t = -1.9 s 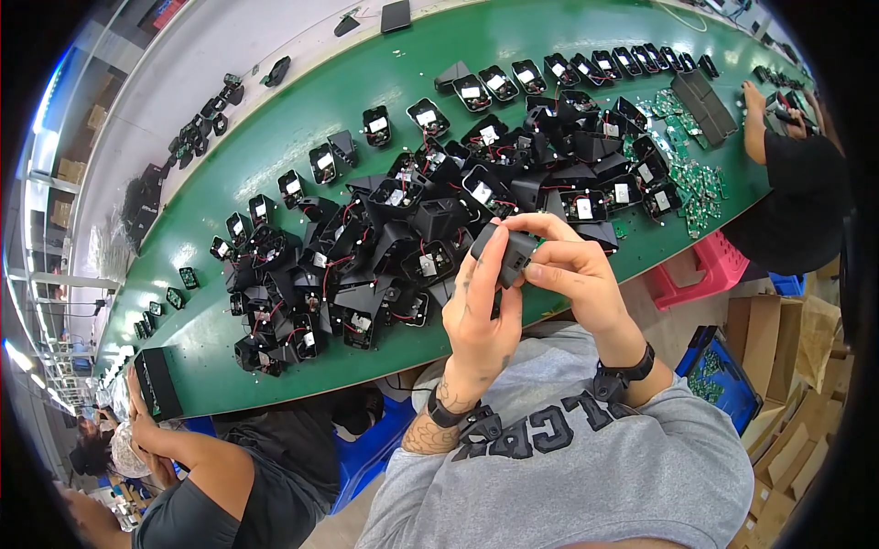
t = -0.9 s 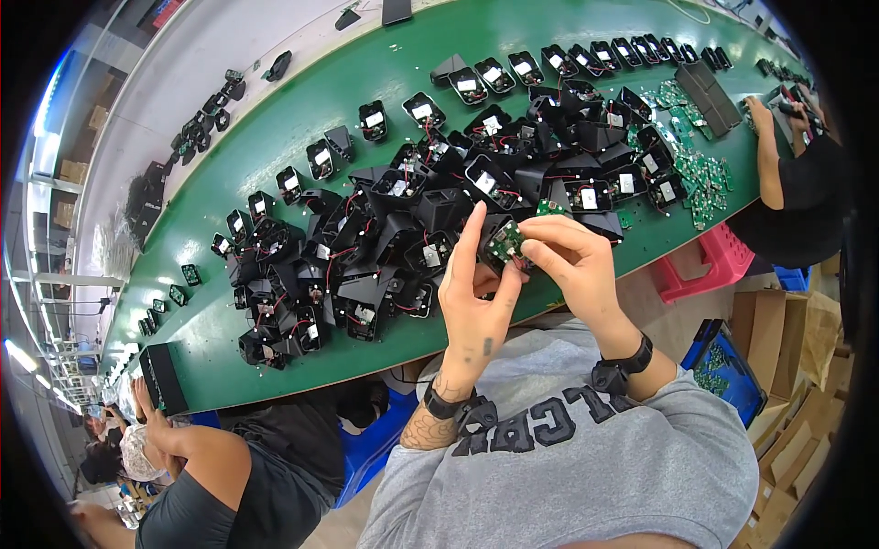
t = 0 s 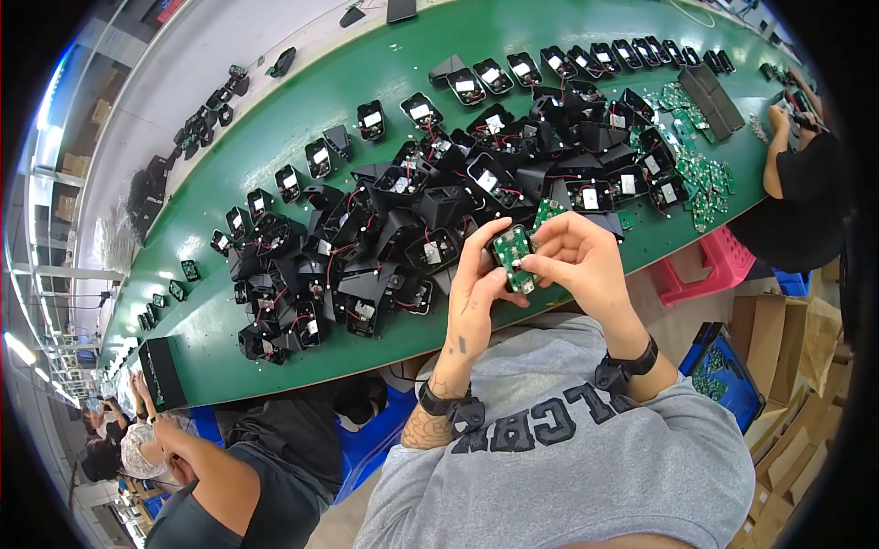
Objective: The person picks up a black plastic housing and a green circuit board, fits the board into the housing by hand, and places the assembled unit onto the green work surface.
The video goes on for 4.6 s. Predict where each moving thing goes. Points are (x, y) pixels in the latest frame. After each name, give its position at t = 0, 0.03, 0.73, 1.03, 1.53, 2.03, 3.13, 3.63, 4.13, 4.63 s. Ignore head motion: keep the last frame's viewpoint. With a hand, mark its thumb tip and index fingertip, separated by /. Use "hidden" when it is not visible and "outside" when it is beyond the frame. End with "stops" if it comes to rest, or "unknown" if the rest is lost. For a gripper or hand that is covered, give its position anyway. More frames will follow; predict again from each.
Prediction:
black plastic housing: (507, 253) (507, 253) (524, 256) (520, 255) (432, 332) (353, 404) (191, 262) stops
green circuit board: (515, 258) (515, 258) (525, 256) (520, 255) (431, 330) (353, 400) (191, 260) stops
black plastic housing: (221, 243) (221, 243) (221, 243) (221, 243) (221, 243) (221, 243) (221, 243) (300, 212) (441, 174) (602, 154)
green circuit board: hidden hidden hidden hidden hidden hidden hidden hidden (721, 175) (653, 187)
left hand: (514, 269)/(498, 219) (517, 269)/(500, 219) (535, 277)/(513, 217) (530, 280)/(495, 209) (472, 321)/(435, 252) (398, 374)/(358, 327) (211, 246)/(192, 244) (214, 248)/(212, 248) (345, 264)/(318, 212) (541, 214)/(489, 147)
right hand: (529, 259)/(537, 253) (531, 258)/(539, 252) (534, 258)/(521, 220) (529, 252)/(516, 217) (468, 291)/(454, 258) (402, 349)/(386, 323) (728, 240)/(725, 227) (741, 220)/(735, 215) (724, 187)/(728, 186) (671, 186)/(659, 176)

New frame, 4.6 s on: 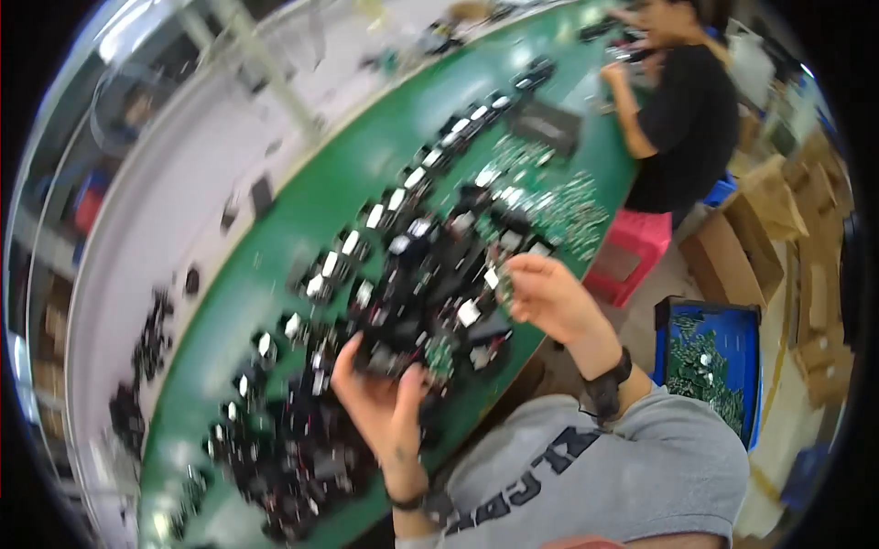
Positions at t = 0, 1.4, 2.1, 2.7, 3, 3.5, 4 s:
black plastic housing: (385, 357) (412, 355) (422, 349) (431, 354) (432, 358) (416, 360) (429, 367)
green circuit board: (503, 281) (457, 340) (444, 353) (448, 374) (446, 370) (418, 356) (432, 364)
left hand: (415, 370)/(354, 338) (433, 380)/(381, 341) (436, 377)/(393, 341) (428, 383)/(407, 340) (449, 381)/(412, 340) (433, 373)/(387, 348) (440, 382)/(399, 357)
right hand: (517, 270)/(503, 267) (467, 336)/(454, 336) (460, 349)/(450, 343) (456, 352)/(434, 335) (435, 352)/(421, 334) (445, 363)/(440, 355) (447, 375)/(441, 373)

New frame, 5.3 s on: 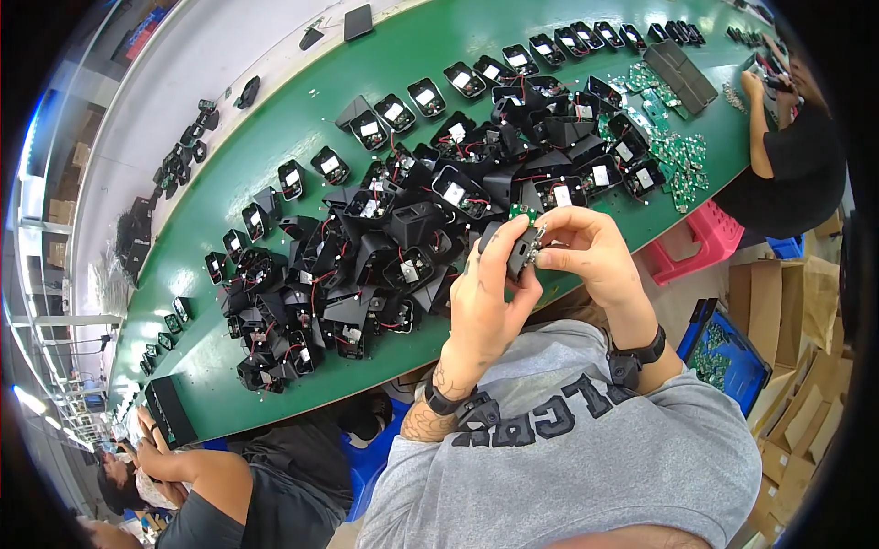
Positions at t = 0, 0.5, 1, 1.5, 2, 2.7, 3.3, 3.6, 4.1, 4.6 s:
black plastic housing: (511, 250) (502, 241) (502, 238) (514, 244) (529, 253) (270, 283) (200, 283) (189, 302) stops
green circuit board: (533, 247) (526, 232) (515, 246) (514, 247) (527, 253) (272, 283) (200, 280) (187, 301) stops
black plastic housing: (216, 266) (216, 266) (216, 266) (216, 266) (216, 266) (216, 266) (216, 266) (200, 280) (190, 261) (491, 225)
green circuit board: hidden hidden hidden hidden hidden hidden hidden hidden (686, 160) (559, 237)
left hand: (531, 270)/(514, 218) (515, 264)/(483, 205) (505, 252)/(497, 203) (529, 271)/(501, 209) (525, 276)/(503, 206) (309, 293)/(265, 259) (200, 282)/(189, 286) (224, 261)/(216, 265) (189, 274)/(184, 247) (501, 249)/(470, 191)
right hand: (540, 263)/(540, 232) (540, 228)/(537, 223) (529, 242)/(530, 230) (522, 248)/(517, 210) (523, 258)/(514, 217) (660, 161)/(653, 140) (691, 169)/(694, 166) (699, 164)/(705, 158) (688, 158)/(693, 160) (582, 237)/(573, 221)

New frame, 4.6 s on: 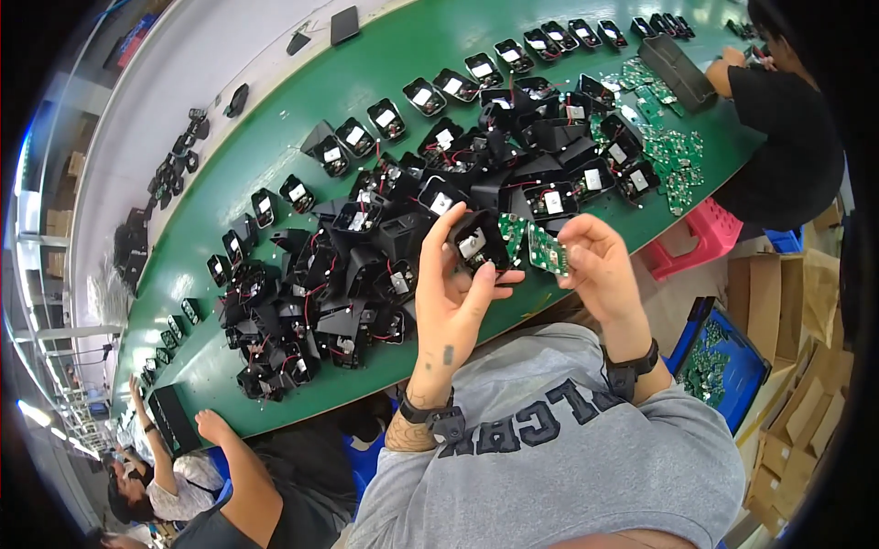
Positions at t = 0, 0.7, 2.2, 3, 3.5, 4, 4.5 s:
green circuit board: (547, 251) (503, 247) (496, 244) (512, 251) (514, 247) (504, 243) (505, 255)
left hand: (488, 266)/(455, 207) (483, 266)/(447, 211) (512, 267)/(457, 214) (506, 276)/(490, 232) (511, 271)/(487, 228) (505, 267)/(473, 211) (495, 256)/(480, 210)
right hand: (570, 251)/(561, 234) (527, 261)/(523, 245) (520, 255)/(515, 247) (515, 270)/(516, 269) (515, 269)/(520, 259) (523, 250)/(521, 242) (525, 257)/(520, 262)

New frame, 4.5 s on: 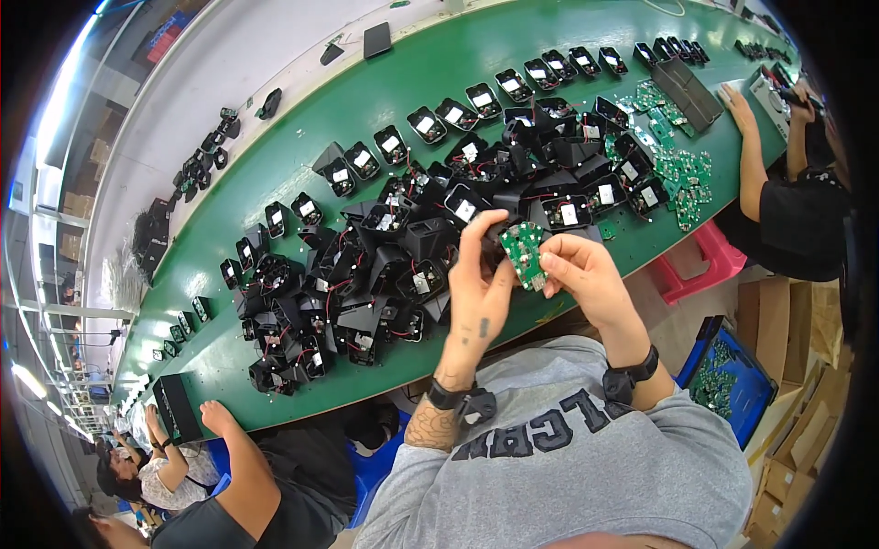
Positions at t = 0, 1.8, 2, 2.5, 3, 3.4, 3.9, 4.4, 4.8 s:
black plastic housing: (505, 242) (520, 251) (525, 250) (536, 257) (506, 262) (186, 305) (193, 308) (201, 311) (207, 313)
green circuit board: (525, 255) (533, 256) (531, 254) (536, 257) (510, 265) (185, 304) (192, 307) (199, 310) (206, 312)
black plastic housing: (231, 273) (231, 273) (231, 273) (231, 273) (231, 273) (231, 273) (231, 273) (148, 346) (210, 320)
left hand: (515, 257)/(503, 213) (527, 262)/(520, 220) (532, 272)/(514, 216) (538, 272)/(521, 222) (482, 286)/(465, 232) (196, 308)/(196, 311) (222, 278)/(216, 284) (207, 288)/(195, 283) (219, 309)/(212, 284)
right hand: (543, 257)/(538, 263) (548, 259)/(551, 257) (546, 254)/(551, 255) (538, 263)/(530, 223) (560, 254)/(548, 209) (694, 183)/(695, 175) (686, 188)/(690, 182) (681, 187)/(691, 183) (685, 179)/(690, 173)

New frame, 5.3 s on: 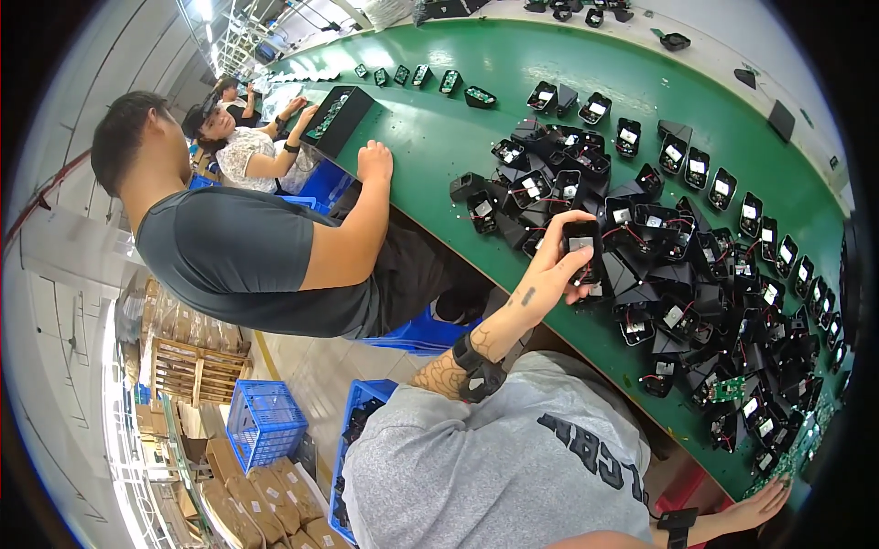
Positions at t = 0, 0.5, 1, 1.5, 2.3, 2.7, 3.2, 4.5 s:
black plastic housing: (581, 251) (607, 251) (627, 266) (685, 314) (695, 354) (692, 335) (688, 343) (706, 341)
green circuit board: hidden (780, 423) (699, 347) (685, 358) (687, 378) (701, 350) (697, 352) (708, 356)
left hand: (592, 256)/(589, 219) (608, 267)/(610, 210) (626, 286)/(636, 222) (668, 331)/(708, 306) (661, 358)/(716, 349) (675, 353)/(699, 290) (677, 374)/(699, 313) (687, 365)/(720, 341)
right hand: (782, 489)/(790, 482) (775, 447)/(807, 410) (701, 388)/(723, 308) (679, 393)/(703, 311) (693, 394)/(698, 320) (676, 382)/(719, 346) (677, 384)/(693, 369) (704, 371)/(696, 368)

